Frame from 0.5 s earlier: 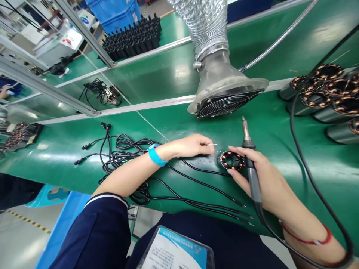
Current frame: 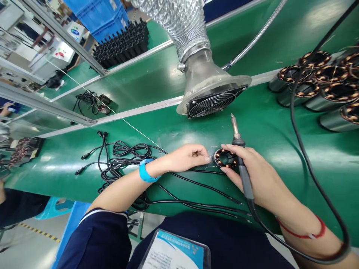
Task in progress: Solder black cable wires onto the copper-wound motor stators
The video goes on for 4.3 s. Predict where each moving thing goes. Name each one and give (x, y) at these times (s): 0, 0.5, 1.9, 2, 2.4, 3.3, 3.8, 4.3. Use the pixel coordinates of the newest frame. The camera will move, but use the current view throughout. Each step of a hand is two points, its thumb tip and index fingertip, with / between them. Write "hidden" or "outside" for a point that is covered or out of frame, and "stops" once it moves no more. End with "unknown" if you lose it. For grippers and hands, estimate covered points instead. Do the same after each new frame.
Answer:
soldering iron: (242, 161) (247, 158) (281, 178) (275, 177) (269, 172) (284, 179) (276, 177) (275, 174)
copper-wound motor stator: (224, 158) (230, 156) (237, 148) stops
thin solder wire: (126, 122) (129, 120) (126, 120) (125, 121) (135, 116) (141, 113) (145, 116) (145, 115)
left hand: (215, 158)/(207, 161) (217, 165)/(212, 167) (222, 170)/(216, 168) (224, 160)/(216, 161) (232, 165)/(223, 166) (219, 139)/(218, 142) stops
right hand: (223, 164)/(222, 146) (227, 161)/(228, 142) (242, 169)/(248, 151) (238, 167)/(244, 149) (235, 167)/(246, 149) (261, 168)/(261, 160) (253, 167)/(254, 161) (254, 168)/(259, 153)

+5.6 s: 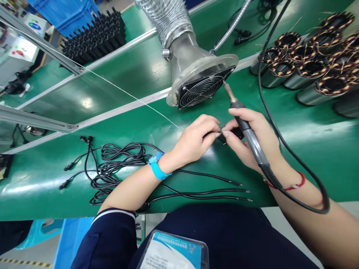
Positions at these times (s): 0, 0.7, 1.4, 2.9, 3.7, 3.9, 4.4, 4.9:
soldering iron: (248, 132) (282, 171) (279, 170) (275, 171) (254, 140) (254, 140) (249, 137) (251, 143)
black power cable: (122, 152) (129, 152) (131, 150) (132, 150) (130, 150) (128, 151) stops
thin solder wire: (135, 98) (131, 115) (134, 117) (136, 118) (135, 117) (133, 116) (140, 106) (140, 102)
left hand: (218, 133)/(217, 138) (213, 137)/(212, 139) (214, 136)/(213, 138) (214, 137)/(213, 139) (214, 138)/(214, 138) (214, 137)/(214, 138) (222, 137)/(223, 142) (215, 134)/(218, 139)
right hand: (223, 132)/(224, 111) (256, 161)/(257, 153) (253, 161)/(254, 150) (253, 164)/(251, 156) (229, 142)/(235, 117) (231, 140)/(238, 118) (226, 139)/(234, 116) (229, 143)/(230, 121)

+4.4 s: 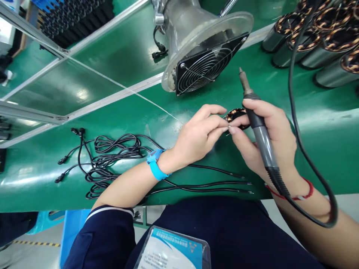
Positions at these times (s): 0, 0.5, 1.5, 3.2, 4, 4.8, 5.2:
soldering iron: (259, 126) (261, 132) (280, 127) (299, 149) (297, 138) (271, 119) (263, 120)
black power cable: (116, 144) (116, 145) (120, 145) (127, 142) (129, 141) (126, 140) (120, 142)
thin solder wire: (129, 90) (129, 86) (123, 97) (134, 94) (136, 94) (134, 94) (124, 98)
left hand: (225, 126)/(226, 132) (218, 123)/(220, 129) (213, 122)/(217, 125) (220, 116)/(221, 122) (220, 116)/(221, 123) (219, 116)/(221, 122) (217, 123)/(215, 117)
right hand: (230, 128)/(242, 100) (233, 133)/(237, 107) (248, 123)/(261, 94) (271, 141)/(276, 132) (261, 136)/(285, 105) (238, 125)/(254, 96) (235, 124)/(244, 94)

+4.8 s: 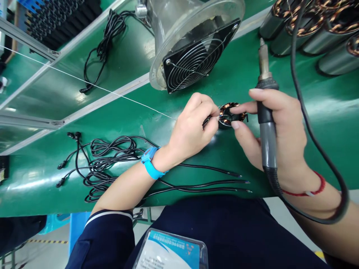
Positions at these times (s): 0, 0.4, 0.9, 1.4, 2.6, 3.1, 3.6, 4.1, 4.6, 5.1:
soldering iron: (266, 116) (258, 116) (253, 127) (247, 126) hidden outside (348, 67) (258, 138) (238, 139) (240, 136)
copper-wound motor stator: (231, 116) (229, 117) (228, 128) (228, 130) (130, 92) stops
copper-wound motor stator: hidden hidden hidden hidden hidden outside (309, 77) (215, 147) (214, 142) (217, 140)
thin solder wire: (121, 96) (111, 101) (106, 109) (106, 111) (72, 101) (88, 107) (52, 134) (86, 109) (82, 111) (77, 114)
left hand: (213, 114)/(214, 120) (211, 121)/(208, 115) (214, 123)/(209, 126) (223, 135)/(219, 143) (126, 122)/(128, 120) (137, 126)/(140, 129) (125, 146)/(129, 151) (184, 129)/(180, 133) (198, 132)/(197, 140) (201, 144)/(198, 150)
right hand: (233, 123)/(246, 91) (229, 121)/(236, 89) (224, 131)/(228, 100) (221, 125)/(223, 105) unknown

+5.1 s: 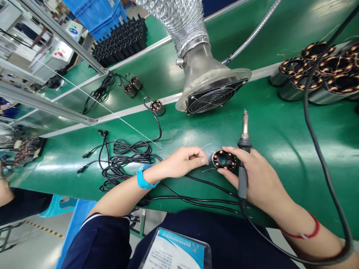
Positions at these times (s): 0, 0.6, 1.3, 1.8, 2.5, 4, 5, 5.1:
soldering iron: (243, 161) (249, 155) (302, 175) (300, 175) (275, 173) (285, 191) (250, 162) (250, 160)
copper-wound motor stator: (223, 160) (228, 157) (235, 151) (235, 151) (235, 151) (235, 151) (231, 151) (231, 151)
thin solder wire: (123, 121) (124, 124) (128, 119) (129, 123) (131, 126) (140, 120) (135, 120) (135, 120)
left hand: (209, 161)/(206, 165) (216, 167)/(217, 176) (219, 169)/(211, 167) (222, 170)/(212, 167) (242, 173)/(227, 186) (215, 146)/(213, 150) stops
right hand: (220, 165)/(221, 149) (224, 163)/(227, 144) (258, 167)/(269, 151) (252, 164)/(271, 145) (235, 168)/(249, 150) (253, 179)/(260, 170) (229, 154)/(229, 133) (229, 153)/(229, 132)

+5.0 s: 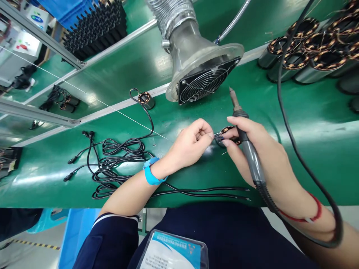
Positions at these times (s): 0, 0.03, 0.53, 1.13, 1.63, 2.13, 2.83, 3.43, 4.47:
soldering iron: (248, 146) (248, 144) (256, 145) (283, 187) (282, 186) (282, 186) (257, 157) (249, 154) (249, 140)
black power cable: (112, 165) (112, 165) (111, 167) (118, 165) (120, 164) (122, 163) (122, 163) (117, 165) (115, 166)
thin solder wire: (121, 113) (120, 113) (122, 109) (129, 124) (132, 125) (134, 125) (134, 126) (128, 122) (126, 118)
left hand: (212, 135)/(210, 138) (212, 134)/(210, 138) (211, 141)/(210, 145) (212, 145)/(210, 147) (212, 145)/(211, 147) (212, 145)/(211, 147) (214, 143)/(211, 145) (214, 142)/(214, 146) (211, 143)/(210, 145)
right hand: (226, 140)/(225, 118) (226, 139)/(225, 117) (231, 138)/(234, 115) (260, 180)/(262, 171) (257, 177)/(256, 170) (259, 177)/(257, 172) (232, 151)/(235, 128) (226, 148)/(228, 127) (226, 140)/(226, 118)

